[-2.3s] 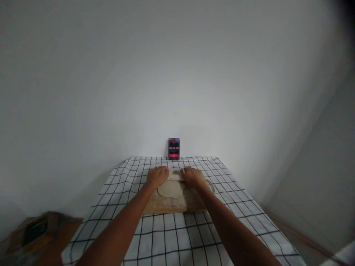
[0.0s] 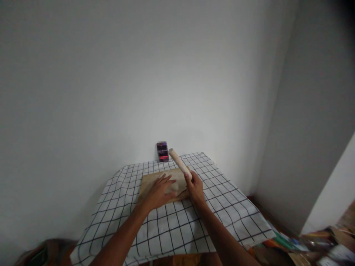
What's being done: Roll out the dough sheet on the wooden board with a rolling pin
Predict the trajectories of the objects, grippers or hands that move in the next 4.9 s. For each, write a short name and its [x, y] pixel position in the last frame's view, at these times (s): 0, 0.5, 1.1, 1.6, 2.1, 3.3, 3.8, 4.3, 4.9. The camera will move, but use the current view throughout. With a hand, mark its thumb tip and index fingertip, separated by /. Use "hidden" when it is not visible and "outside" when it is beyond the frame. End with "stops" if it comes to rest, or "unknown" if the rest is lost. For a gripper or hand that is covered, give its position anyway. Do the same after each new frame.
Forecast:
left hand: [174, 191]/[175, 181] [174, 188]/[173, 178] [176, 184]/[173, 176] [175, 186]/[174, 177] [176, 186]/[174, 178] [174, 186]/[175, 178] [174, 188]/[175, 180] stops

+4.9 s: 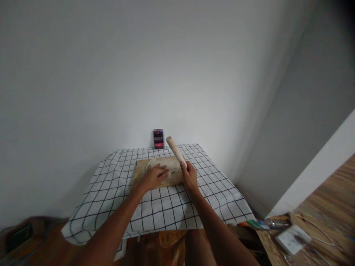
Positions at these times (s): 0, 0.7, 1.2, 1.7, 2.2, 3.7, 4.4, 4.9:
wooden rolling pin: [177, 154] [177, 155] [177, 154] [177, 154] [160, 167] [159, 174] [169, 160] [170, 160]
left hand: [167, 175]/[169, 172] [165, 176]/[169, 173] [161, 177]/[165, 173] [162, 175]/[164, 172] [132, 162]/[136, 161] [151, 162]/[154, 156] [154, 175]/[154, 176] [154, 176]/[152, 171]
right hand: [182, 163]/[182, 169] [181, 163]/[181, 169] [181, 163]/[182, 170] [181, 163]/[182, 170] [168, 171]/[173, 171] [167, 178]/[169, 174] [174, 169]/[176, 176] [174, 170]/[175, 176]

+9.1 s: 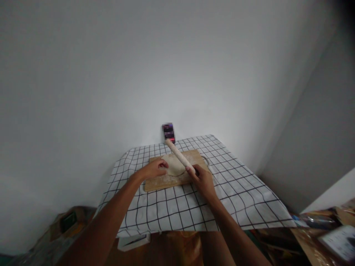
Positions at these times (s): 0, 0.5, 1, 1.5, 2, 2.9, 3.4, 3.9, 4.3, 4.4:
wooden rolling pin: [181, 157] [181, 158] [180, 157] [181, 157] [181, 156] [181, 158] [181, 158] [180, 160] [172, 174] [174, 174]
left hand: [166, 173]/[168, 168] [167, 173]/[168, 168] [167, 173]/[168, 168] [167, 173]/[168, 168] [166, 173]/[168, 168] [169, 174]/[168, 168] [169, 174]/[168, 169] [161, 160]/[161, 160] [169, 156]/[171, 155] [173, 159]/[174, 157]
right hand: [187, 168]/[190, 174] [188, 168]/[189, 174] [188, 168]/[189, 173] [188, 167]/[190, 174] [188, 167]/[190, 173] [187, 168]/[189, 174] [188, 168]/[190, 173] [186, 169]/[189, 172] [180, 179]/[183, 178] [180, 179]/[183, 178]

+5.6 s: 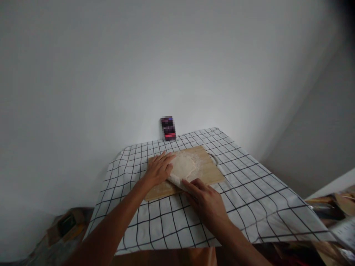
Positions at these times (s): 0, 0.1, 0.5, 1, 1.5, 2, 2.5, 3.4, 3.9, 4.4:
wooden rolling pin: [177, 182] [178, 179] [183, 168] [182, 166] [179, 171] [176, 177] [171, 187] [178, 157] [177, 158] [181, 163]
left hand: [170, 164]/[176, 156] [173, 162]/[177, 154] [181, 149]/[181, 146] unknown
right hand: [187, 192]/[181, 182] [187, 187]/[183, 179] [195, 163]/[193, 162] [194, 160]/[193, 161] [188, 172]/[189, 169] [186, 186]/[183, 175] [182, 200]/[179, 191] [184, 142]/[187, 148] [184, 145]/[186, 150] [191, 154]/[191, 157]

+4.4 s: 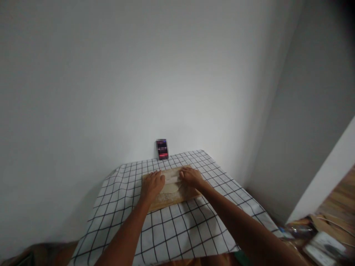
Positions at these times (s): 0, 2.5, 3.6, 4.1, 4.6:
wooden rolling pin: [172, 180] [166, 179] [168, 181] [166, 177] [166, 178]
left hand: [161, 177]/[162, 174] [161, 174]/[164, 171] [161, 180]/[161, 175] [158, 171]/[157, 173] [157, 172]/[158, 170]
right hand: [181, 172]/[181, 175] [165, 175]/[167, 176] [173, 172]/[175, 175] [170, 164]/[172, 170] [170, 167]/[171, 170]

